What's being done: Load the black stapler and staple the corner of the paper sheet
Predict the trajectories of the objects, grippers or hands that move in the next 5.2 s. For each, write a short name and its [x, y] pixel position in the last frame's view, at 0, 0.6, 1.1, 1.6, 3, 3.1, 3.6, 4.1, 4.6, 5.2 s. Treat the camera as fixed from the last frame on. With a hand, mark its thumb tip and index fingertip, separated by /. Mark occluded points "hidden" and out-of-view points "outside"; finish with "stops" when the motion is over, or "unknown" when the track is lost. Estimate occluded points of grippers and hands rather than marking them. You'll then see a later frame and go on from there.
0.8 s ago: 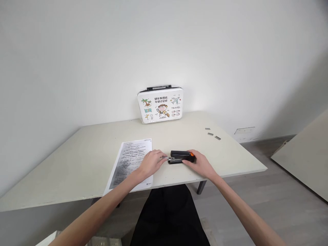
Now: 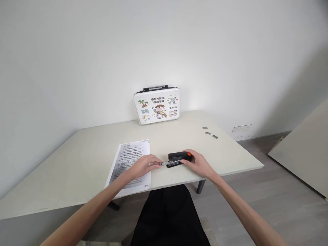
printed paper sheet: [130, 166] [130, 166] [130, 168] [128, 183] [139, 210] [138, 210] [137, 212] [136, 205] stops
left hand: [161, 166]/[164, 164] [172, 166]/[169, 162] [147, 142]/[146, 142] [139, 150]/[137, 150] [161, 173]/[168, 169] [161, 174]/[168, 169] [165, 179]/[172, 171] stops
right hand: [182, 159]/[182, 153] [182, 161]/[181, 156] [181, 161]/[181, 157] [181, 162]/[182, 157] [182, 155]/[181, 159] [181, 149]/[179, 155] [165, 145]/[166, 149] [164, 147]/[167, 151] [163, 148]/[167, 153] [166, 148]/[168, 152]

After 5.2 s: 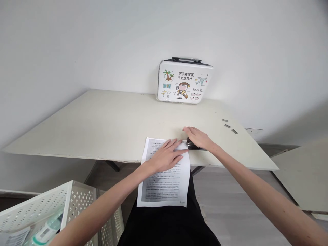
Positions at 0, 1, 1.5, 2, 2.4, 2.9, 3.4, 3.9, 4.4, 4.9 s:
black stapler with orange button: [194, 145] [194, 145] [193, 145] [195, 144] [194, 145] [193, 145] [193, 146] [200, 143] [193, 144] [199, 143]
printed paper sheet: [165, 172] [165, 172] [165, 173] [165, 173] [165, 173] [165, 173] [165, 172] [165, 173] [164, 172] [157, 169]
left hand: [183, 158]/[190, 151] [184, 157]/[190, 151] [184, 157]/[189, 151] [183, 157]/[189, 151] [183, 157]/[189, 151] [183, 157]/[189, 151] [183, 157]/[189, 151] [183, 157]/[188, 151] [182, 157]/[188, 150] [173, 154]/[178, 147]
right hand: [185, 128]/[183, 132] [185, 128]/[184, 134] [185, 129]/[183, 134] [187, 128]/[183, 133] [185, 128]/[183, 133] [185, 130]/[183, 134] [183, 131]/[180, 132] [181, 132]/[180, 130] [185, 127]/[182, 132] [204, 128]/[199, 140]

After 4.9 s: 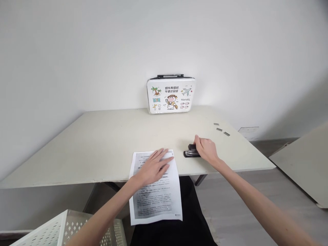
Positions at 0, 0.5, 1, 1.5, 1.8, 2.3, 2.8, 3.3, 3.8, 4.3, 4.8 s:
black stapler with orange button: [194, 151] [202, 148] [207, 145] [209, 141] [210, 141] [205, 146] [165, 149] [163, 149] [162, 150] [164, 149] [163, 156]
printed paper sheet: [155, 184] [155, 162] [157, 159] [187, 134] [198, 130] [198, 135] stops
left hand: [169, 167]/[174, 158] [167, 141]/[170, 138] [146, 176]/[154, 163] [183, 147]/[186, 140] [195, 142]/[197, 136] [170, 152]/[170, 142] [149, 149]/[149, 142] [138, 145]/[141, 142] [127, 145]/[134, 142] [132, 145]/[140, 144] [146, 149]/[152, 144]
right hand: [196, 136]/[194, 148] [203, 151]/[203, 145] [208, 147]/[207, 145] [210, 144]/[209, 142] [211, 143]/[211, 141] [204, 149]/[204, 146] [164, 152]/[165, 148] [174, 141]/[168, 142] [173, 141]/[167, 143] [165, 152]/[167, 149] [168, 160]/[162, 162]

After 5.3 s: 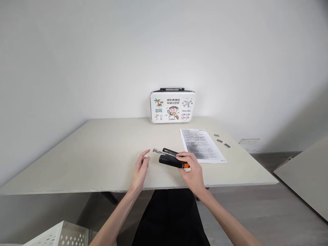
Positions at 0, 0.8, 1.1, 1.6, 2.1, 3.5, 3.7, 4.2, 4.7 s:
black stapler with orange button: [173, 159] [151, 140] [142, 135] [139, 131] stops
printed paper sheet: [201, 145] [201, 145] [201, 145] [201, 145] [201, 145] [201, 145] [199, 143] [194, 147] [174, 159]
silver staple strip: hidden [129, 164] [126, 162] [126, 161] [143, 153] [231, 144] stops
left hand: [149, 157]/[150, 151] [131, 157]/[133, 154] [130, 159]/[132, 156] [129, 158]/[132, 154] [132, 156]/[137, 152] [133, 154]/[135, 151] [133, 154]/[136, 151] [136, 153]/[139, 153] [151, 161]/[152, 159]
right hand: [183, 165]/[176, 161] [151, 142]/[154, 139] [142, 137]/[146, 134] [130, 149]/[128, 145] [145, 157]/[144, 156] [217, 153]/[217, 148] [214, 155]/[214, 148] [212, 159]/[207, 153] [195, 169]/[189, 162]

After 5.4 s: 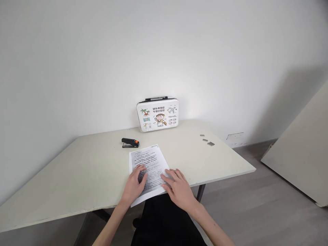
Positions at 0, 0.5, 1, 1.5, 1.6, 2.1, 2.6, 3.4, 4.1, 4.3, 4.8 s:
black stapler with orange button: [130, 143] [130, 143] [130, 143] [130, 143] [130, 143] [130, 143] [133, 143] [167, 149] [175, 159] stops
printed paper sheet: [150, 172] [138, 173] [132, 174] [131, 172] stops
left hand: [148, 175]/[148, 170] [137, 180]/[136, 169] [130, 181]/[131, 170] [129, 181]/[129, 170] [129, 181]/[129, 169] [123, 169]/[127, 159] [130, 144]/[131, 140] [165, 149]/[164, 147] [171, 165]/[170, 156] [168, 166]/[166, 160] [168, 163]/[166, 163]
right hand: [164, 184]/[160, 176] [173, 168]/[169, 170] [178, 164]/[176, 169] [178, 165]/[177, 170] [178, 165]/[177, 170] [178, 165]/[177, 170] [178, 164]/[177, 169] [190, 152]/[187, 152] [187, 153]/[183, 154] stops

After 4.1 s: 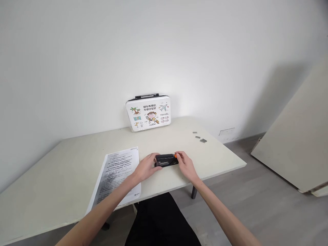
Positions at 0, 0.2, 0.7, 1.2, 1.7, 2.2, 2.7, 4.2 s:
left hand: [162, 167]/[161, 157] [159, 168]/[157, 161] [159, 165]/[157, 165] [154, 166]/[153, 166] [148, 168]/[146, 167] [148, 168]/[147, 166] [156, 169]/[155, 164] [161, 167]/[159, 164]
right hand: [178, 154]/[175, 155] [178, 153]/[174, 156] [178, 153]/[173, 156] [178, 154]/[174, 155] [177, 154]/[173, 156] [177, 154]/[174, 155] [177, 154]/[174, 156] [194, 139]/[192, 137]

